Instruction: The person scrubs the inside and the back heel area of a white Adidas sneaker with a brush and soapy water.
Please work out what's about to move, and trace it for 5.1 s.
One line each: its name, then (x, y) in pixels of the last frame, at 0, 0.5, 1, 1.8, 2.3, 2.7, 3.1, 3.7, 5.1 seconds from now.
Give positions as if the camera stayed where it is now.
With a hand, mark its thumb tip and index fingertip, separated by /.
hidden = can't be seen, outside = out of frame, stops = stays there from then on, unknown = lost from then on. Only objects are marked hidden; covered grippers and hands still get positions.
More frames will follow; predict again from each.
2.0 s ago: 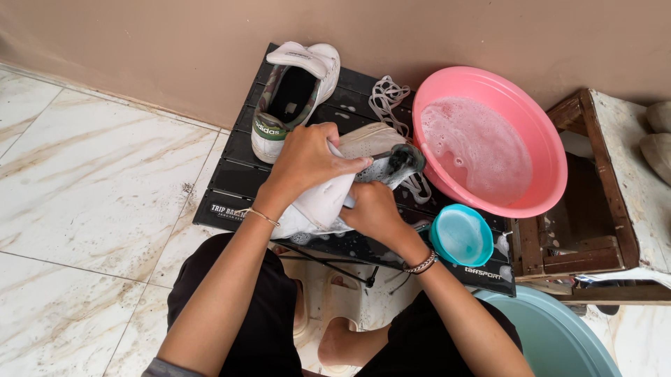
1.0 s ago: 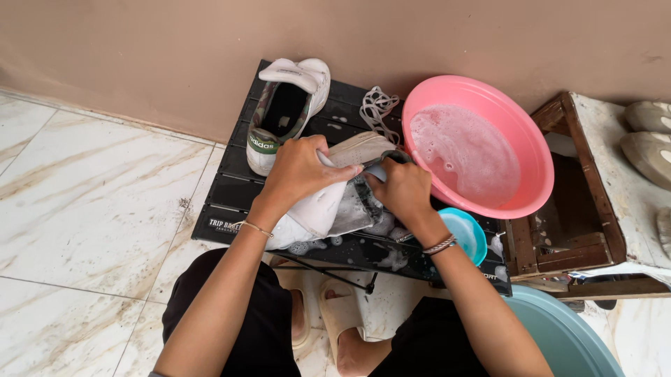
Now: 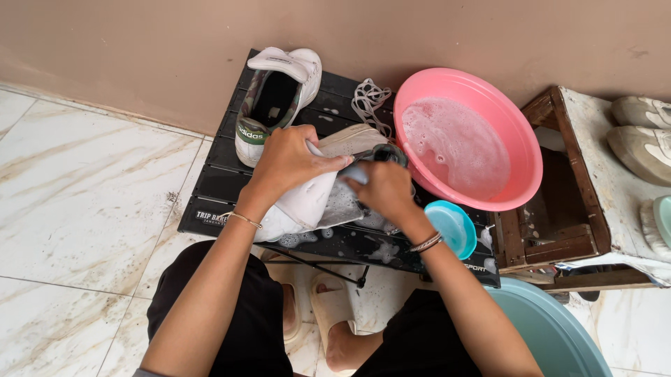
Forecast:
white Adidas sneaker: (321, 186) (324, 186) (324, 186) (328, 185) (331, 182) (334, 187) (355, 178) (351, 199) (344, 183)
pale blue scrub brush: (356, 175) (332, 202) (347, 184) (401, 221) (368, 226) (369, 212) (400, 174) (406, 133) (452, 233)
left hand: (349, 166)/(318, 156) (351, 167)/(320, 152) (349, 167)/(319, 158) (342, 163)/(318, 152) (342, 159)/(340, 153) (323, 144)/(320, 155) (315, 160)/(322, 165) (308, 163)/(295, 115) (359, 180)/(337, 167)
right hand: (346, 182)/(358, 177) (315, 207)/(331, 204) (337, 192)/(349, 187) (379, 203)/(382, 197) (354, 192)/(367, 192) (363, 180)/(367, 172) (392, 154)/(390, 152) (375, 166)/(354, 151) (433, 230)/(440, 215)

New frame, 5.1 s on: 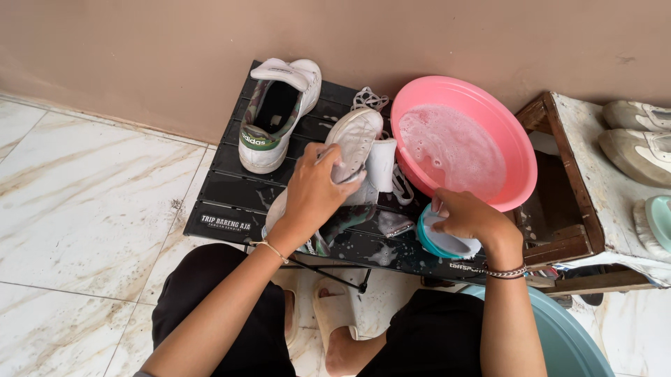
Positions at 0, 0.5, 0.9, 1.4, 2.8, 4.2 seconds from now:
pale blue scrub brush: (449, 232) (470, 170) (454, 158) (374, 208) (332, 217) (353, 191)
left hand: (358, 181)/(336, 168) (375, 190)/(341, 167) (359, 195)/(330, 157) (364, 195)/(332, 149) (332, 178)/(325, 149) (339, 173)/(328, 144)
right hand: (431, 230)/(437, 216) (462, 156)/(474, 152) (445, 156)/(456, 150) (370, 213)/(366, 203) (316, 226)/(325, 221) (344, 212)/(351, 212)

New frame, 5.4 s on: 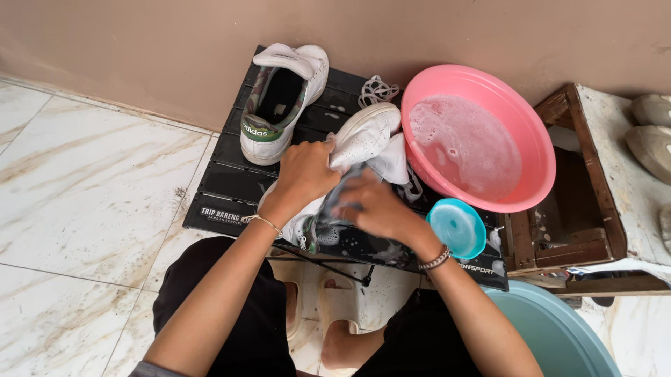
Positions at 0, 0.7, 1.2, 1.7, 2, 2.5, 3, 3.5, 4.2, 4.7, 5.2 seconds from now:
pale blue scrub brush: (344, 199) (361, 183) (343, 202) (360, 186) (362, 181) (346, 199) (353, 194) (344, 213) (347, 215) (349, 198) (351, 200)
right hand: (336, 213)/(337, 220) (347, 192)/(358, 196) (335, 216)/(334, 218) (352, 194)/(357, 194) (352, 188)/(358, 189) (337, 214)/(340, 216) (340, 210)/(350, 211) (332, 231)/(338, 240) (337, 232)/(354, 239) (338, 209)/(347, 215) (341, 210)/(348, 219)

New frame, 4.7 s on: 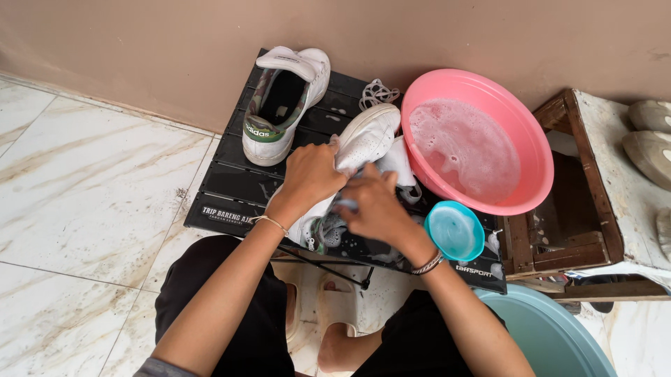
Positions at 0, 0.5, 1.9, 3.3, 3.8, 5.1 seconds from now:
pale blue scrub brush: (349, 199) (351, 200) (359, 188) (362, 179) (352, 204) (383, 182)
left hand: (348, 172)/(336, 141) (347, 171)/(336, 141) (346, 169)/(334, 141) (336, 168)/(334, 140) stops
right hand: (338, 210)/(347, 215) (341, 210)/(347, 219) (351, 197)/(346, 192) (351, 190)/(350, 189) (340, 210)/(336, 210) (370, 181)/(383, 182)

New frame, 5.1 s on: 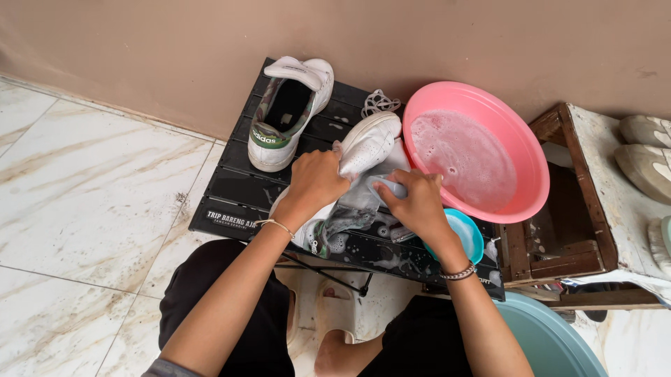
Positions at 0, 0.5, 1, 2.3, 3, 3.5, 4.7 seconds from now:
pale blue scrub brush: (386, 188) (374, 200) (349, 234) (365, 184) (359, 189) (365, 188) (404, 207)
left hand: (341, 176)/(339, 148) (353, 180)/(340, 147) (353, 182)/(339, 148) (342, 178)/(338, 147) stops
right hand: (374, 187)/(386, 188) (367, 198)/(373, 197) (336, 235)/(346, 239) (350, 189)/(361, 189) (344, 195)/(353, 195) (348, 195)/(355, 198) (397, 207)/(401, 208)

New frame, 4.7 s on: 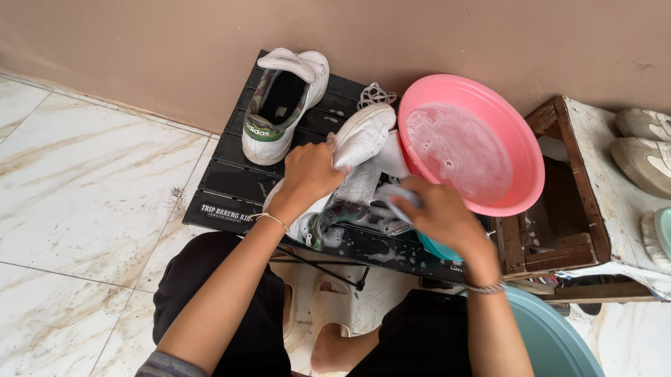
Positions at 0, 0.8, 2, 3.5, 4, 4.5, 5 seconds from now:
pale blue scrub brush: (398, 201) (345, 214) (339, 221) (353, 197) (340, 202) (399, 173) (462, 160)
right hand: (391, 201)/(395, 202) (339, 235)/(330, 235) (327, 233)/(328, 236) (340, 206)/(347, 209) (326, 212)/(335, 215) (383, 172)/(388, 169) (452, 160)/(461, 155)

